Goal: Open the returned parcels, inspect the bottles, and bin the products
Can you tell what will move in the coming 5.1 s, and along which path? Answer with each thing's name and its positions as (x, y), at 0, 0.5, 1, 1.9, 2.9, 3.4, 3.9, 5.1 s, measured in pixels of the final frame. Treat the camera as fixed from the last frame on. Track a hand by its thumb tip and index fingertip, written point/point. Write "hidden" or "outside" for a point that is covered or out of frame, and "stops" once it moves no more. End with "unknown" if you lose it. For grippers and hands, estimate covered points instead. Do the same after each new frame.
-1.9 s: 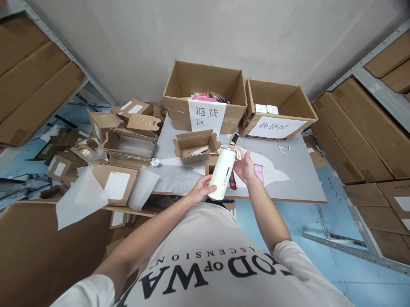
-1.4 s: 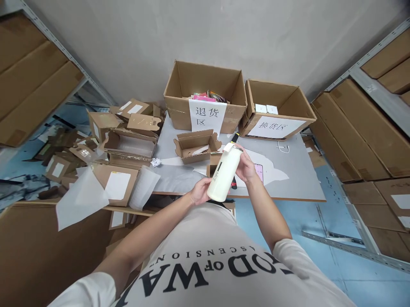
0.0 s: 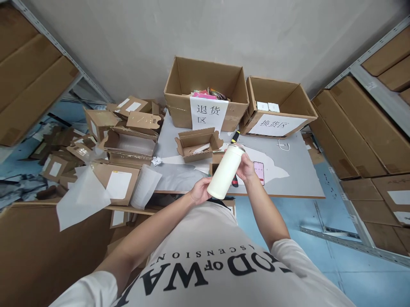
cream-white bottle: (225, 171) (223, 167) (223, 168) (229, 158) (221, 167) (217, 170) (216, 171) hidden
left hand: (211, 179)/(223, 179) (217, 185)/(214, 173) (211, 180)/(220, 175) (211, 176)/(207, 166) (217, 179)/(215, 165) (214, 179)/(214, 166) (214, 179)/(213, 166) (213, 178)/(214, 171)
right hand: (243, 154)/(233, 146) (238, 150)/(236, 146) (245, 150)/(236, 145) (243, 152)/(249, 142) (218, 170)/(224, 161) (215, 174)/(220, 169) (218, 175)/(221, 169) (223, 154)/(219, 153)

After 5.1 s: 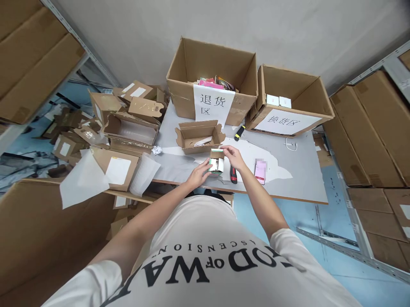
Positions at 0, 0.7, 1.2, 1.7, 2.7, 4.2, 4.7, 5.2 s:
green and white product box: (217, 164) (216, 166) (216, 168) (216, 168) (331, 87) (296, 104) hidden hidden
open brown cardboard mailer box: (200, 136) (200, 136) (200, 136) (200, 136) (200, 136) (200, 136) (200, 139) (165, 113)
left hand: (211, 173)/(213, 166) (211, 172)/(211, 163) (215, 178)/(215, 161) (214, 176)/(216, 163) (202, 160)/(202, 151) (187, 157)/(176, 147) (190, 157)/(186, 149) (155, 140)/(149, 130)
right hand: (223, 150)/(220, 148) (220, 172)/(217, 169) (218, 180)/(218, 172) (217, 177)/(217, 168) (345, 94)/(363, 86) (233, 148)/(232, 138) (213, 155)/(212, 146) (185, 137)/(188, 124)

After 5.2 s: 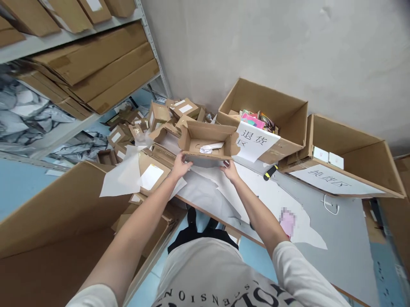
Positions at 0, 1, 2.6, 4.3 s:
open brown cardboard mailer box: (209, 142) (158, 115) (163, 113) (163, 113)
left hand: (192, 162)/(189, 152) (141, 139)/(135, 129) outside/(58, 303) (124, 214)/(130, 213)
right hand: (219, 167)/(224, 154) (179, 137)/(188, 125) (115, 234)/(109, 230) (146, 194)/(146, 189)

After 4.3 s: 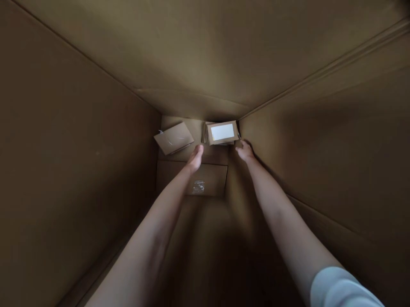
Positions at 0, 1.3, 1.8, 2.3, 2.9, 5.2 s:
taped brown parcel with white labels: (222, 132) (219, 133) (218, 142) (218, 149) (180, 263) outside
left hand: (202, 145)/(201, 145) (202, 132)/(199, 133) (200, 138)/(204, 142) (197, 150)/(200, 151) unknown
right hand: (236, 148)/(239, 140) (225, 146)/(230, 136) (227, 152)/(233, 144) (227, 165)/(237, 151) (256, 304)/(280, 224) unknown

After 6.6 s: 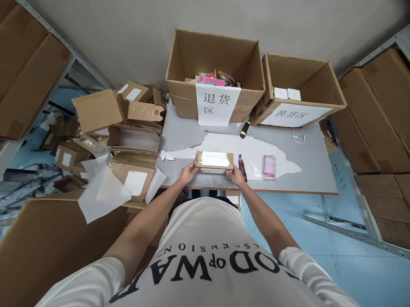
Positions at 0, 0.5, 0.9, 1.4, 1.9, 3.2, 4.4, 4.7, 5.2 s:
right hand: (226, 172)/(228, 162) (230, 160)/(229, 163) (226, 163)/(227, 167) (232, 170)/(231, 165) (225, 176)/(229, 165) (230, 165)/(229, 166) (230, 165)/(229, 167) (228, 166)/(228, 170) (233, 173)/(232, 168)

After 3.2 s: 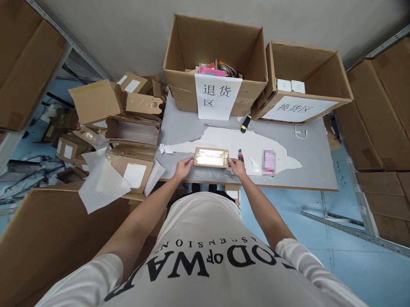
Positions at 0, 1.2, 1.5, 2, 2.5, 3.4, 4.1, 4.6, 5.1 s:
left hand: (193, 162)/(193, 157) (198, 161)/(196, 155) (199, 165)/(196, 157) (193, 168)/(191, 160) (198, 170)/(196, 162) (200, 162)/(196, 153) (206, 168)/(206, 157) (209, 176)/(213, 162) (209, 175)/(213, 162)
right hand: (229, 160)/(228, 161) (229, 160)/(228, 162) (227, 161)/(227, 165) (232, 168)/(231, 163) (226, 173)/(228, 164) (229, 157)/(228, 159) (239, 170)/(246, 163) (242, 166)/(245, 160) (244, 171)/(247, 161)

